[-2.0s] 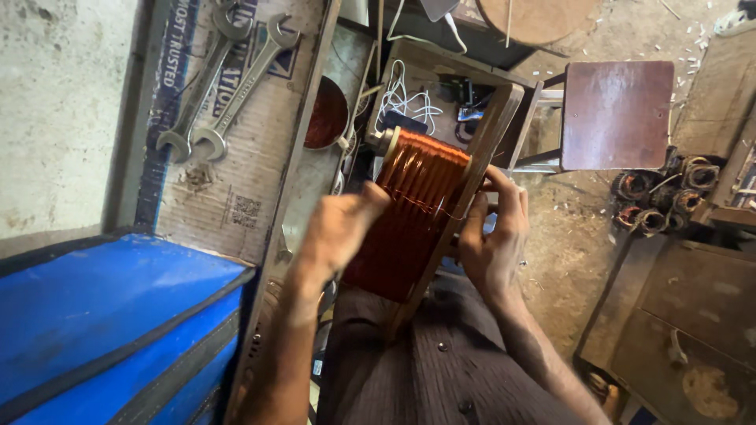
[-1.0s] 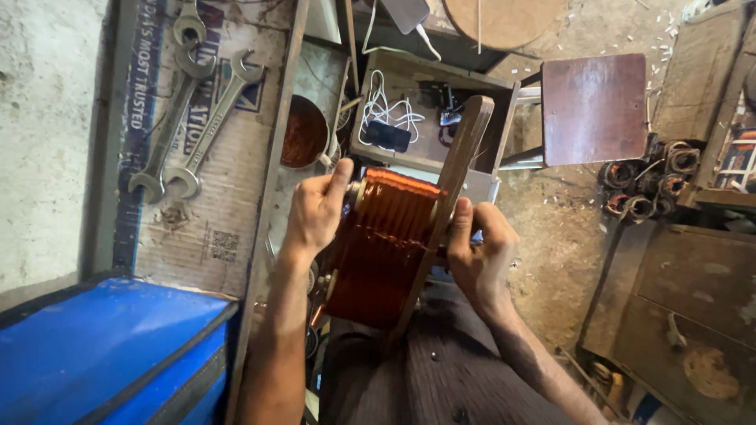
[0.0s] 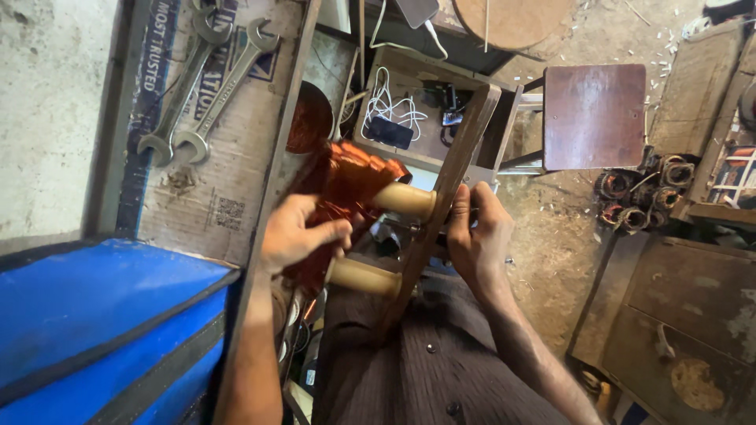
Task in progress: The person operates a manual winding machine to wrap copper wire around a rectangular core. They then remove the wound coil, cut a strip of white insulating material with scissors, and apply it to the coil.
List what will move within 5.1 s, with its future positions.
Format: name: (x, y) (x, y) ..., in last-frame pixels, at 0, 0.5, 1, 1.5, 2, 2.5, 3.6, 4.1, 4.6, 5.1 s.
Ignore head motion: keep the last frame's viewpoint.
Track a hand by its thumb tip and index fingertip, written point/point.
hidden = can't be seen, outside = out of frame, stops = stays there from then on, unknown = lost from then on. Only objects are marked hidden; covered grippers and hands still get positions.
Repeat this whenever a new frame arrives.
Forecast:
copper wire coil: (339, 213) (285, 252) (349, 331) (495, 351) (724, 228) outside outside outside (642, 20) outside
wooden winding arm with two pegs: (437, 213) (433, 206) (403, 187) (417, 146) stops
left hand: (347, 224)/(353, 220) (302, 251)/(299, 242) (349, 334)/(351, 324) (502, 353)/(498, 346) (737, 249)/(730, 243) outside outside (727, 22)/(722, 24) (648, 20)/outside (506, 9)/outside
right hand: (461, 187)/(467, 209) (447, 193)/(464, 171) (448, 233)/(482, 196) (636, 309)/(625, 301) (743, 225)/(720, 221) (671, 161)/(644, 145) outside outside (670, 4)/outside outside

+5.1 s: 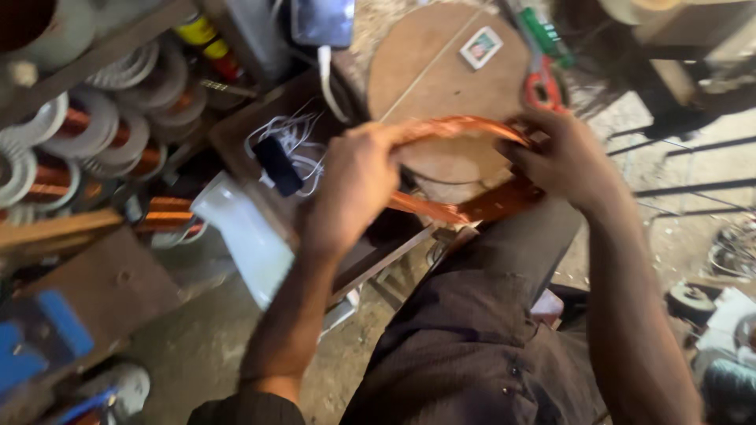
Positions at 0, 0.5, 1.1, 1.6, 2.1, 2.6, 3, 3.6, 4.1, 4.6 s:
copper wire coil: (458, 169) (434, 104) (410, 52) stops
stator core with white slot liners: outside outside outside outside outside (688, 27) (710, 16) (709, 16) (660, 9) hidden
small white insulation piece: hidden hidden hidden hidden hidden hidden hidden hidden outside (462, 198)
left hand: (399, 153)/(421, 119) (376, 107)/(370, 94) (619, 118)/(632, 91) (690, 74)/(692, 59) (621, 50)/(611, 36) (616, 41)/(608, 33) (645, 29)/(641, 23) (671, 33)/(669, 19) outside (456, 206)/(456, 189)
right hand: (508, 149)/(507, 133) (492, 95)/(508, 46) (697, 151)/(707, 146) (715, 123)/(732, 115) (660, 104)/(684, 94) (665, 120)/(692, 88) (572, 152)/(571, 138) (518, 199)/(512, 194) (534, 206)/(524, 203) (469, 193)/(465, 190)

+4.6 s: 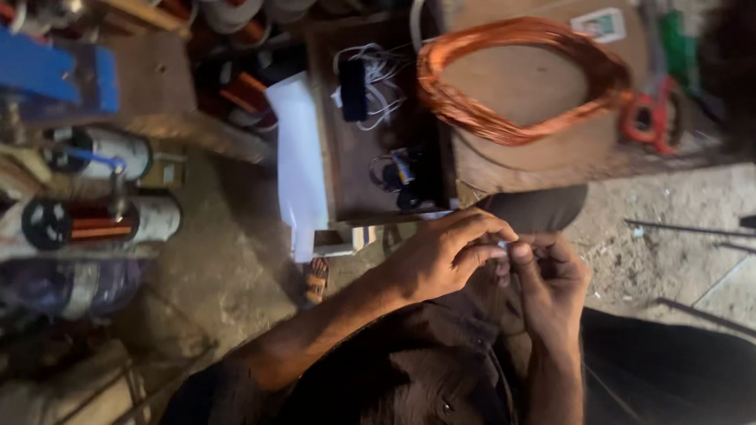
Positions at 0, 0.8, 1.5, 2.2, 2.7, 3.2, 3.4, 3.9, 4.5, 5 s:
white insulating sheet: hidden hidden hidden hidden hidden (342, 176) (341, 154) (488, 239) outside outside
small white insulation piece: (503, 246) (456, 252) hidden hidden hidden hidden hidden hidden hidden outside
left hand: (494, 250)/(505, 235) (408, 191)/(411, 185) (371, 123)/(376, 120) (412, 166)/(422, 161) (373, 157)/(388, 151) (346, 198)/(337, 194) (346, 192)/(339, 191) (448, 337)/(468, 308) outside outside/(675, 424)
right hand: (513, 244)/(510, 239) (443, 255)/(446, 233) (426, 257)/(425, 236) (425, 242)/(422, 225) (429, 166)/(424, 169) (410, 145)/(381, 166) (378, 152)/(347, 179) (474, 322)/(464, 289) outside outside

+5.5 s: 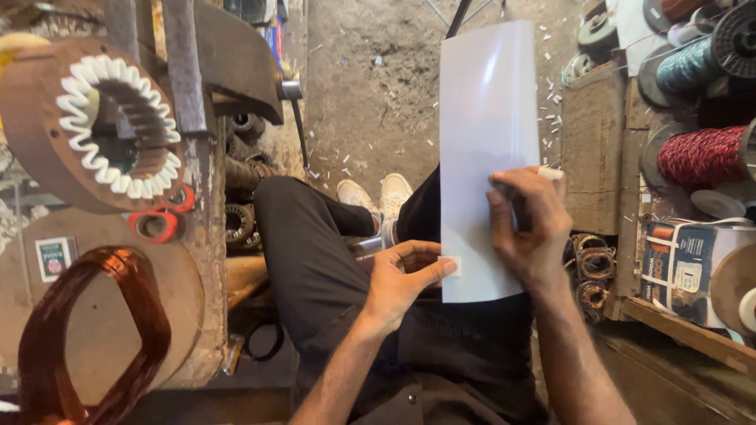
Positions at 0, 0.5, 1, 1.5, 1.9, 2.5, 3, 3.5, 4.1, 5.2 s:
white insulating sheet: (489, 159) (484, 170) (490, 188) (490, 175) (479, 182) (518, 169) (469, 156) (452, 179) (463, 199) (468, 206)
red-handled scissors: (156, 215) (156, 215) (156, 215) (156, 215) (156, 215) (156, 215) (181, 253) (495, 329) (468, 355) (469, 349)
small white insulation piece: (451, 267) (429, 234) (408, 126) (448, 277) (444, 273) hidden hidden (425, 261) (443, 271) (444, 267)
left hand: (448, 264)/(447, 251) (431, 231)/(429, 217) (401, 140)/(394, 111) (443, 274)/(438, 263) (447, 271)/(447, 260) (447, 264)/(452, 255) (433, 259)/(427, 253) (423, 258)/(417, 248) (441, 272)/(433, 241) (440, 269)/(431, 239)
right hand: (494, 190)/(499, 176) (490, 189)/(492, 177) (486, 198)/(492, 167) (518, 161)/(515, 131) (506, 154)/(502, 128) (327, 234)/(299, 226) (229, 277)/(217, 254) (486, 378)/(479, 344) (452, 401)/(459, 378) (443, 376)/(460, 376)

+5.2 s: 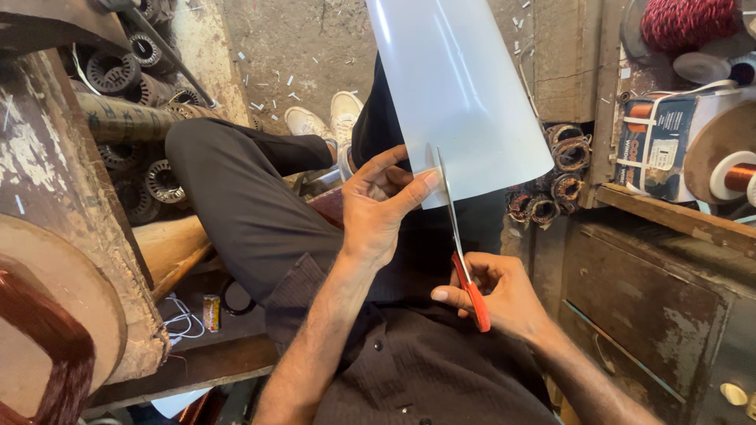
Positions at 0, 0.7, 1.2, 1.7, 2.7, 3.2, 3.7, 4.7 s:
white insulating sheet: (458, 100) (444, 116) (438, 118) (434, 119) (441, 125) (437, 130) (438, 125) (433, 119)
red-handled scissors: (463, 266) (462, 262) (458, 256) (459, 258) (464, 276) (477, 295) (462, 263) (450, 239)
small white insulation piece: (432, 178) (425, 162) (422, 165) (416, 162) (415, 170) (399, 142) (398, 161) (361, 111)
left hand: (427, 181)/(415, 148) (420, 164)/(408, 143) (415, 168)/(405, 147) (412, 159)/(402, 144) (408, 172)/(395, 152) (395, 147)/(381, 125) (395, 162)/(379, 135) (354, 116)/(335, 90)
right hand: (436, 294)/(455, 293) (445, 303)/(451, 278) (438, 287)/(456, 286) (440, 291)/(459, 290) (440, 295)/(452, 293) (455, 318)/(468, 311) (439, 289)/(452, 282) (441, 272)/(434, 244)

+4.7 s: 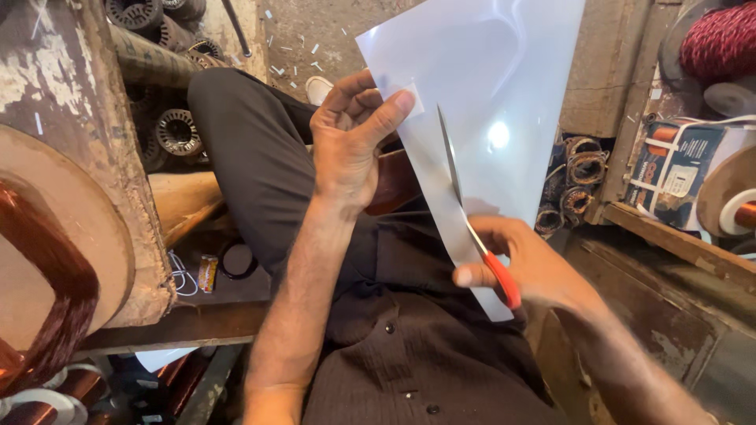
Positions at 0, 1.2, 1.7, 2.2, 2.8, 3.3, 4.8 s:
white insulating sheet: (484, 124) (490, 113) (485, 104) (490, 103) (512, 110) (365, 147) (13, 346)
narrow white insulating strip: hidden hidden hidden hidden (438, 233) (392, 278) (235, 287)
red-handled scissors: (484, 250) (478, 233) (460, 208) (465, 205) (473, 179) (381, 178) (320, 349)
small white insulation piece: (409, 102) (399, 77) (386, 78) (389, 77) (407, 124) hidden hidden
left hand: (401, 106)/(385, 75) (386, 80)/(371, 53) (378, 87)/(364, 60) (384, 82)/(369, 55) (409, 129)/(413, 114) (319, 208)/(312, 197) (248, 281)/(238, 277)
right hand: (461, 281)/(453, 250) (447, 263)/(460, 250) (421, 228)/(443, 229) (428, 225)/(455, 227) (445, 224)/(452, 210) (371, 225)/(378, 207) (268, 305)/(245, 271)

